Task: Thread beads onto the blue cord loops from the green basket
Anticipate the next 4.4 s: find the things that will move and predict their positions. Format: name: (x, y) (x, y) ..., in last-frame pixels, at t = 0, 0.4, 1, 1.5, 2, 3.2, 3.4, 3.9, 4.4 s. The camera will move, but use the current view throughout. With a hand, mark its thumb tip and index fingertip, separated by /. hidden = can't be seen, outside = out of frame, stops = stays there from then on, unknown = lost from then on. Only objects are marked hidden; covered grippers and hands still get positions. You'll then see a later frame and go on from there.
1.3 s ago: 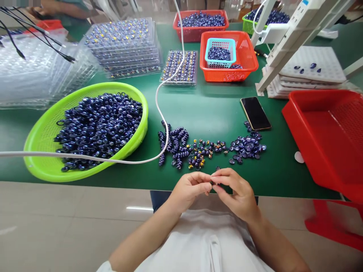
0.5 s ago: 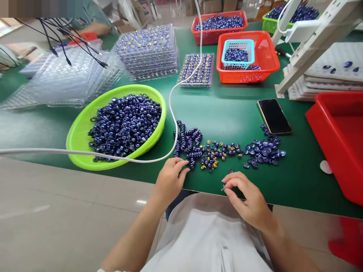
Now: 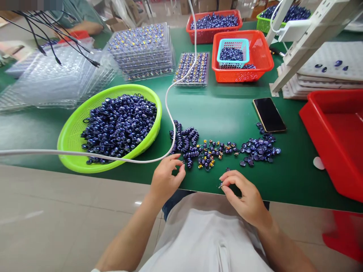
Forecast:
blue and gold bead with cord loop: (221, 185) (221, 189) (229, 183) (224, 185) (222, 187) (219, 180) (222, 180) stops
blue oval bead cap: (183, 163) (216, 176) (223, 178) (222, 181) (220, 182) (220, 177) (222, 176) stops
left hand: (183, 166)/(184, 167) (218, 181)/(216, 177) (223, 182)/(225, 176) (222, 184)/(227, 179) (221, 185)/(225, 180) (222, 179)/(222, 175) stops
right hand: (226, 186)/(225, 189) (227, 192)/(223, 193) (233, 181)/(231, 184) (227, 180)/(227, 185) (223, 180)/(227, 185) (223, 184)/(221, 184) (227, 180)/(225, 182) (228, 180)/(226, 181) (228, 192)/(218, 189)

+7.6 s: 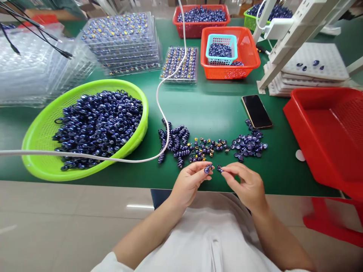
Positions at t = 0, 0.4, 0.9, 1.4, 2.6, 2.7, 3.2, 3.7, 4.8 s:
blue and gold bead with cord loop: (208, 169) (208, 171) (204, 170) (208, 177) (212, 185) (212, 184) (215, 176) (215, 188) (101, 132)
blue oval bead cap: (220, 169) (213, 171) (212, 176) (210, 173) (212, 179) (213, 178) (215, 175) (216, 182) (102, 132)
left hand: (211, 169)/(211, 165) (211, 171)/(210, 165) (206, 171)/(205, 167) (209, 174)/(209, 169) (209, 182)/(218, 178) (209, 181)/(218, 178) (212, 179)/(213, 176) (215, 184)/(215, 182) (107, 138)/(96, 131)
right hand: (225, 173)/(222, 171) (219, 177)/(215, 171) (217, 179)/(214, 177) (215, 176)/(213, 174) (214, 181)/(212, 177) (214, 180)/(212, 177) (219, 178)/(216, 175) (217, 186)/(212, 179) (217, 173)/(212, 162)

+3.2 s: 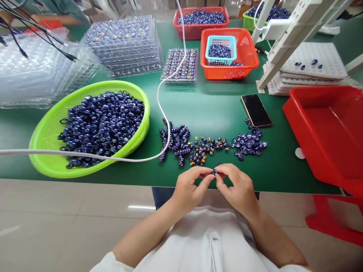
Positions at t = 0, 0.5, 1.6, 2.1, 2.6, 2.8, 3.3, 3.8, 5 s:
blue and gold bead with cord loop: (215, 173) (214, 184) (103, 131) hidden hidden hidden hidden hidden hidden
blue oval bead cap: (215, 172) (216, 179) (105, 131) hidden hidden hidden hidden hidden hidden
blue and gold bead with cord loop: hidden hidden (198, 162) (198, 159) (213, 165) (216, 167) (215, 189) (212, 195) (213, 178)
left hand: (212, 176)/(213, 173) (214, 180)/(214, 179) (110, 137)/(99, 129) (191, 166)/(198, 161) (213, 175)/(211, 162) (218, 174)/(215, 167) (215, 192)/(211, 180) (213, 199)/(210, 184) (174, 154)/(176, 150)
right hand: (219, 175)/(215, 172) (217, 182)/(211, 176) (217, 170)/(212, 159) (202, 164)/(201, 168) (218, 164)/(219, 170) (220, 166)/(221, 172) (215, 197)/(209, 188) (217, 195)/(216, 199) (215, 176)/(212, 176)

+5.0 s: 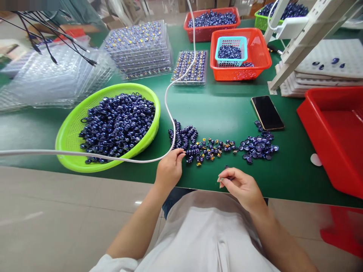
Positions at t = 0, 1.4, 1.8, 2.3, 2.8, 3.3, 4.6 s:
blue oval bead cap: (184, 153) (217, 175) (219, 177) (218, 178) (215, 179) hidden (217, 173)
left hand: (183, 155)/(184, 151) (220, 179)/(221, 172) (221, 183)/(219, 177) (218, 180)/(221, 179) (215, 180)/(217, 179) (214, 182)/(218, 182) (219, 175)/(217, 172)
right hand: (222, 178)/(220, 179) (226, 186)/(221, 184) (225, 180)/(223, 179) (223, 178)/(222, 181) (219, 178)/(220, 181) (218, 180)/(221, 184) (221, 181)/(216, 179)

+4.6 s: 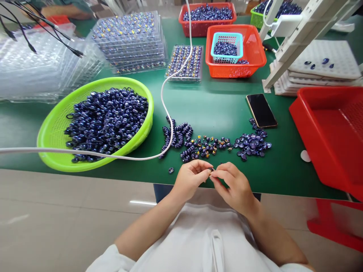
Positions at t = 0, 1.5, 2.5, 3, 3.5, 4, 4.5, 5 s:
blue and gold bead with cord loop: (212, 173) (215, 178) (214, 179) (217, 180) (216, 180) (211, 174) (207, 168) (222, 180)
left hand: (214, 172)/(212, 169) (215, 174)/(214, 171) (215, 177)/(214, 172) (214, 178)/(216, 175) (213, 179)/(216, 177) (210, 173)/(211, 171) (208, 165)/(208, 164) (218, 177)/(222, 175)
right hand: (216, 178)/(211, 176) (222, 181)/(219, 179) (220, 179)/(217, 176) (220, 177)/(216, 176) (219, 176)/(215, 176) (233, 169)/(230, 169) (224, 166)/(219, 164) (221, 168)/(224, 163)

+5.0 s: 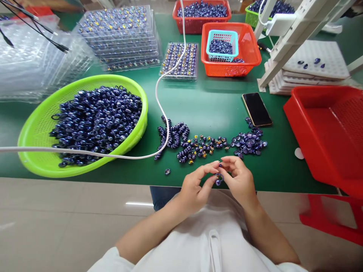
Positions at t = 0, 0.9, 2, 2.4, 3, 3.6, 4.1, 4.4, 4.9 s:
blue and gold bead with cord loop: (219, 180) (208, 174) (214, 179) (214, 182) (214, 175) (214, 181) (213, 182) (212, 183) (158, 160)
blue oval bead cap: (221, 165) (212, 170) (212, 174) (212, 177) (215, 173) (217, 176) (214, 181) (213, 182) (158, 161)
left hand: (215, 177)/(219, 175) (211, 172)/(209, 167) (209, 178)/(214, 174) (209, 180)/(214, 178) (213, 181)/(214, 171) (213, 176)/(211, 178) (219, 188)/(221, 175) (218, 190)/(219, 178) (164, 164)/(162, 153)
right hand: (218, 168)/(220, 162) (215, 176)/(216, 173) (216, 176)/(212, 172) (214, 178)/(210, 175) (218, 175)/(213, 171) (216, 178)/(211, 171) (215, 184)/(211, 183) (214, 185)/(209, 186) (207, 181)/(199, 166)

